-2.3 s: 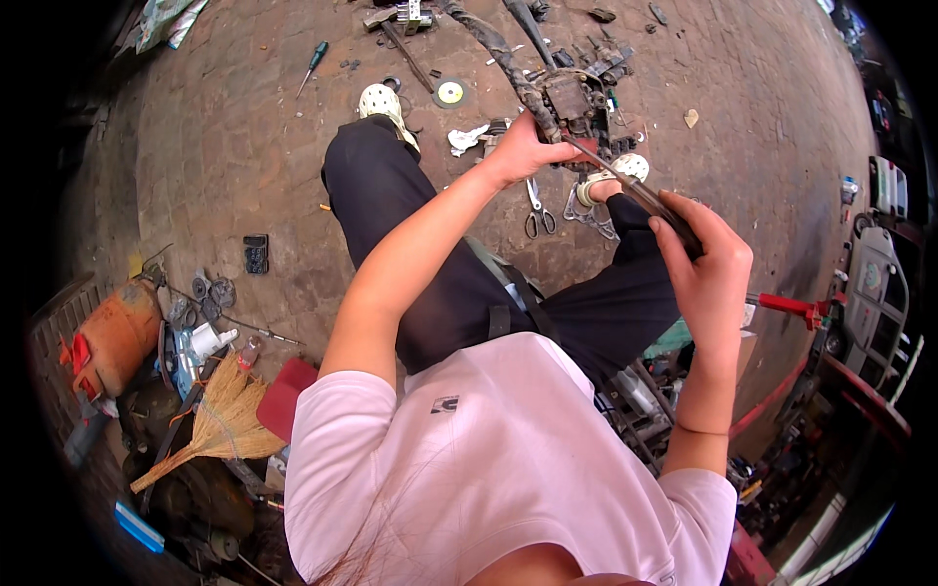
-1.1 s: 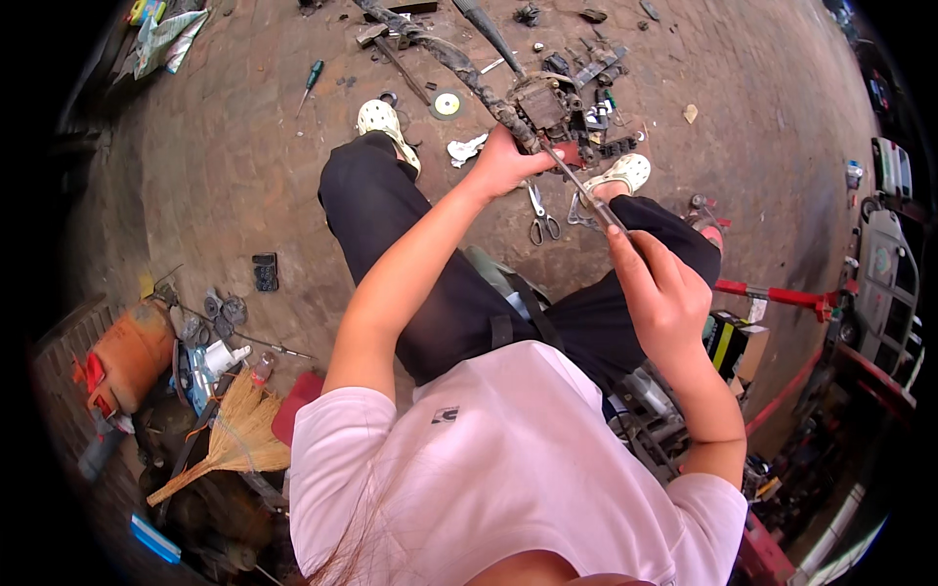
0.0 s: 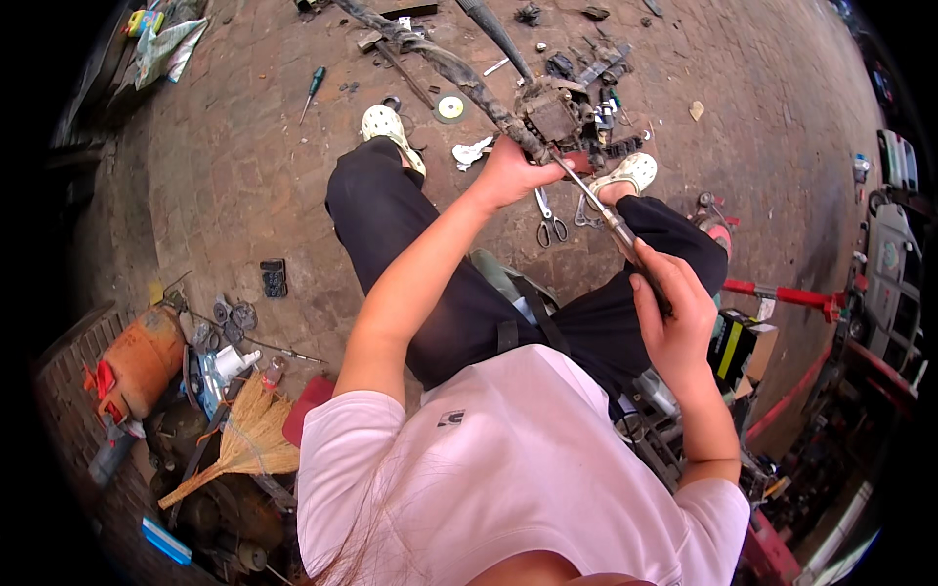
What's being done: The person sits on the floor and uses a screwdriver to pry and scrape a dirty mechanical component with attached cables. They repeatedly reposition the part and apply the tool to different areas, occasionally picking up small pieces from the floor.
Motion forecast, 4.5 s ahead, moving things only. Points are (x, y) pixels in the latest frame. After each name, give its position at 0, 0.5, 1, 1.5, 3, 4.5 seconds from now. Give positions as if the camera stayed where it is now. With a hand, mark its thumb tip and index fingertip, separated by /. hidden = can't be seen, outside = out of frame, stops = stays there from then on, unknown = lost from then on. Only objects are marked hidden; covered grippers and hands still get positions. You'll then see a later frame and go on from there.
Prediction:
dirty switch assembly with lever and cable: (550, 119) (553, 124) (535, 112) (538, 117) (552, 145) (547, 133)
long screwdriver with dark brown handle: (616, 226) (609, 232) (597, 237) (600, 235) (579, 229) (597, 244)
left hand: (575, 165)/(570, 135) (564, 170)/(564, 132) (564, 165)/(553, 140) (562, 167)/(555, 139) (552, 184)/(552, 150) (566, 177)/(560, 145)
right hand: (639, 277)/(643, 244) (624, 285)/(617, 240) (611, 301)/(616, 242) (610, 298)/(615, 242) (601, 277)/(585, 233) (610, 288)/(603, 245)

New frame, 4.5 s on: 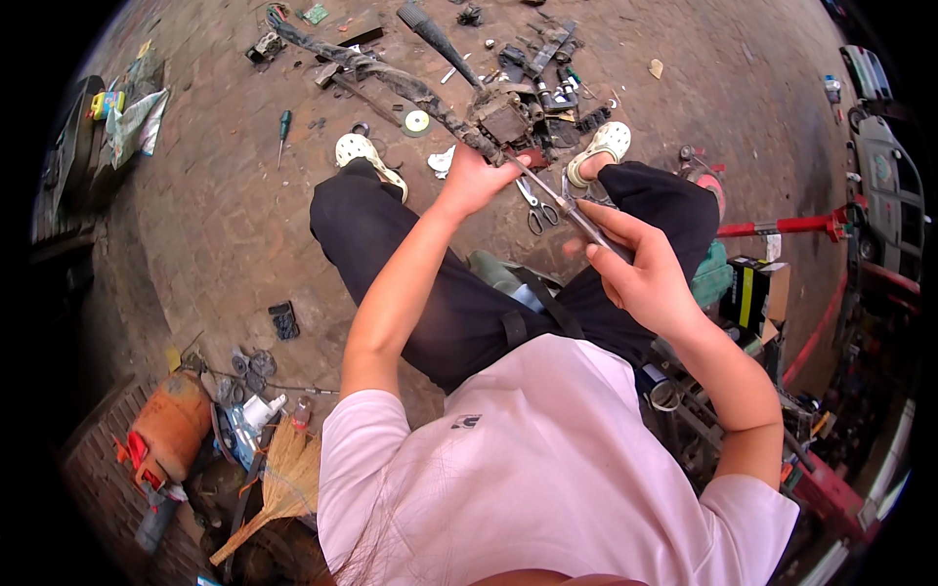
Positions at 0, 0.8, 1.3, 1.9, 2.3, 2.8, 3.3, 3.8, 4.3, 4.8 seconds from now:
dirty switch assembly with lever and cable: (503, 120) (462, 128) (483, 121) (483, 104) (474, 98) (445, 85) (441, 86) (448, 85) (450, 88) (414, 84)
long screwdriver with dark brown handle: (572, 211) (514, 165) (557, 176) (575, 181) (556, 173) (535, 145) (544, 155) (535, 152) (521, 148) (510, 153)
left hand: (530, 157)/(519, 129) (481, 160)/(477, 144) (499, 152)/(487, 128) (516, 139)/(498, 111) (502, 130)/(488, 106) (489, 110)/(467, 90) (486, 108)/(466, 97) (489, 112)/(470, 95) (483, 112)/(465, 95) (468, 102)/(448, 91)
right hand: (594, 251)/(579, 212) (537, 218)/(533, 189) (563, 172)/(561, 189) (595, 182)/(584, 179) (583, 197)/(570, 162) (565, 175)/(553, 161) (564, 152)/(554, 170) (550, 172)/(545, 135) (554, 183)/(558, 171) (534, 178)/(535, 147)

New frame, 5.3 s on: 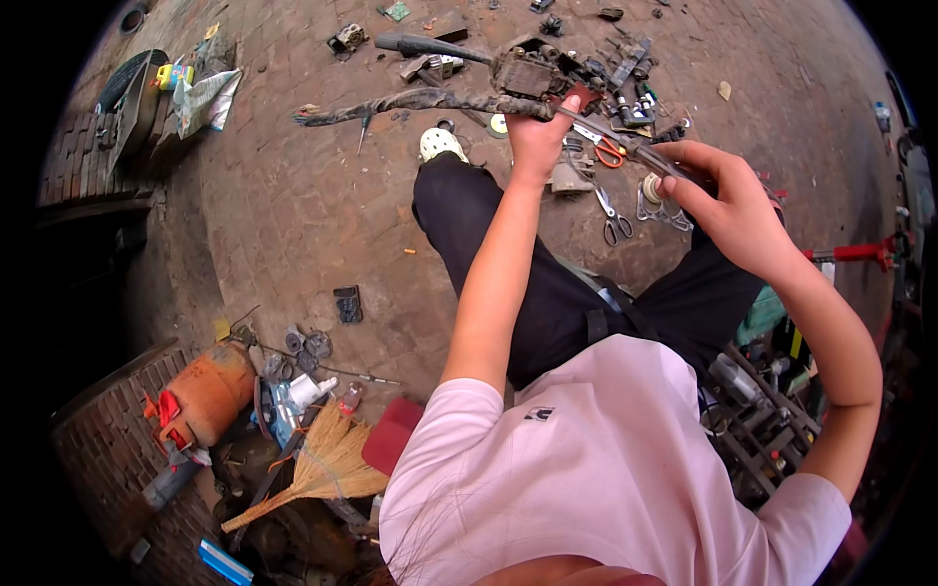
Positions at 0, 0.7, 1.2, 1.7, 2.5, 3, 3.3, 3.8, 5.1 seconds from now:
right hand: (672, 184)/(659, 159) (680, 159)/(660, 166) (649, 193)/(639, 169) (653, 175)/(654, 157) (667, 157)/(639, 171) (676, 193)/(649, 166) (679, 200)/(658, 168) (684, 199)/(660, 169) (672, 219)/(654, 167)

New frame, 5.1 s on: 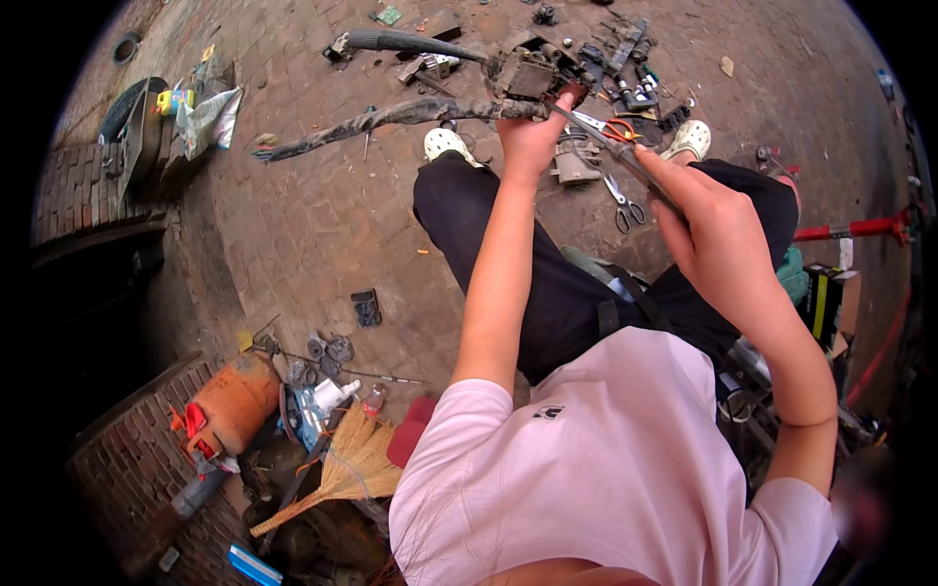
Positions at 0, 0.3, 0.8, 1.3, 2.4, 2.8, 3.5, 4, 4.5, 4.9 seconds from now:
dirty switch assembly with lever and cable: (528, 81) (538, 85) (549, 82) (547, 76) (511, 71) (520, 64) (533, 71) stops
long screwdriver with dark brown handle: (624, 157) (633, 154) (632, 148) (652, 139) (613, 117) (631, 119) (613, 125) (635, 112) stops
left hand: (573, 100)/(549, 79) (579, 105)/(556, 83) (587, 112)/(565, 84) (585, 99)/(568, 83) (557, 93)/(536, 84) (562, 90)/(540, 79) (570, 96)/(550, 79) stops
right hand: (669, 206)/(645, 153) (679, 202)/(657, 155) (673, 191)/(653, 148) (684, 149)/(663, 154) (659, 148)/(642, 116) (659, 148)/(654, 125) (667, 155)/(646, 122) (672, 130)/(649, 91) (682, 141)/(676, 111) (672, 120)/(680, 119)

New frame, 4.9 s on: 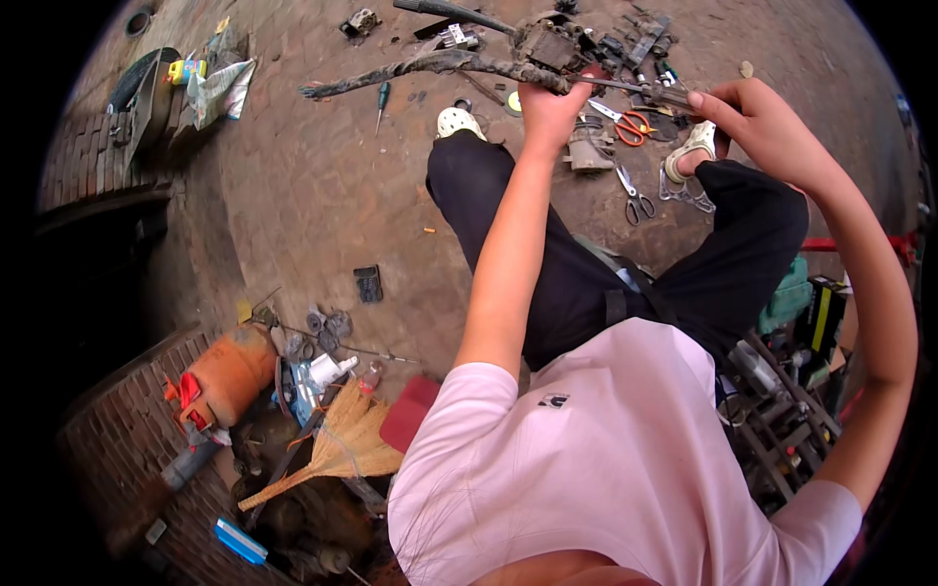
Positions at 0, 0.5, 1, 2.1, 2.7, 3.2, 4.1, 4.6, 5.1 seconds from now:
dirty switch assembly with lever and cable: (553, 48) (552, 47) (572, 48) (550, 48) (553, 46) (563, 46) (577, 59) (590, 62) (599, 61)
long screwdriver with dark brown handle: (661, 94) (661, 85) (674, 116) (668, 71) (672, 74) (670, 83) (595, 57) (583, 73) (594, 66)
left hand: (593, 75)/(575, 62) (595, 79)/(576, 61) (611, 81)/(594, 62) (593, 76)/(585, 62) (597, 73)/(583, 59) (596, 76)/(588, 62) (610, 94)/(599, 78) (620, 101)/(602, 88) (625, 107)/(610, 85)
right hand: (693, 110)/(701, 111) (696, 66)/(686, 69) (705, 65)/(672, 114) (703, 81)/(691, 64) (708, 84)/(694, 61) (717, 105)/(723, 81) (608, 97)/(608, 88) (618, 99)/(626, 91) (616, 95)/(623, 90)

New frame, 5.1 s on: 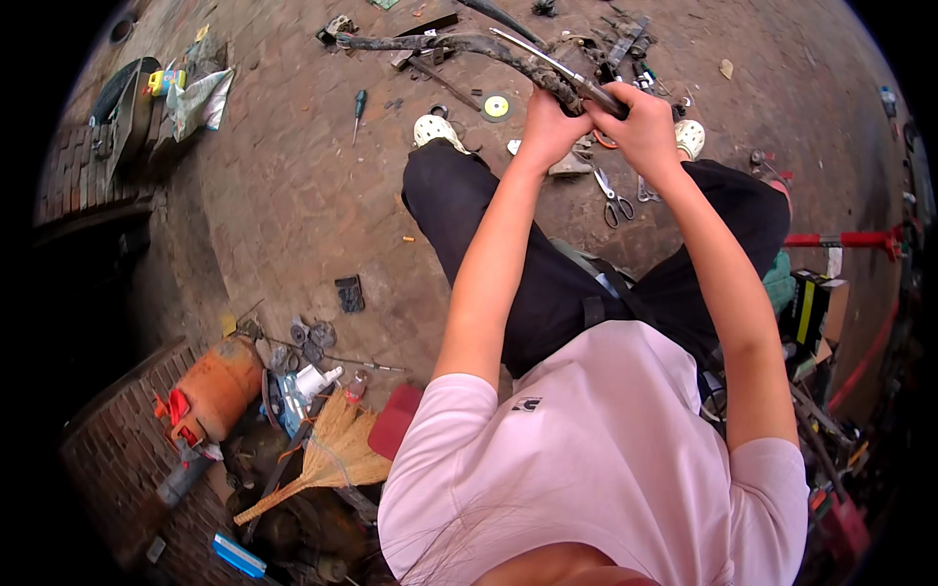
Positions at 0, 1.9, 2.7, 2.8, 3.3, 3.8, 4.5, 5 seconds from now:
dirty switch assembly with lever and cable: (575, 69) (593, 86) (577, 76) (578, 75) (584, 79) stops
long screwdriver with dark brown handle: (569, 75) (575, 102) (679, 170) (668, 172) (666, 177) (664, 176) (672, 175) (672, 167)
left hand: (600, 114)/(586, 92) (611, 146)/(612, 128) (611, 121)/(598, 94) (612, 118)/(599, 92) (610, 119)/(604, 90) (612, 122)/(599, 88) (601, 122)/(579, 66) (599, 119)/(587, 83)
right hand: (592, 104)/(599, 97) (610, 128)/(613, 113) (707, 206)/(696, 191) (697, 206)/(687, 194) (691, 206)/(680, 197) (689, 211)/(685, 197) (749, 180)/(702, 175) (701, 194)/(701, 191)

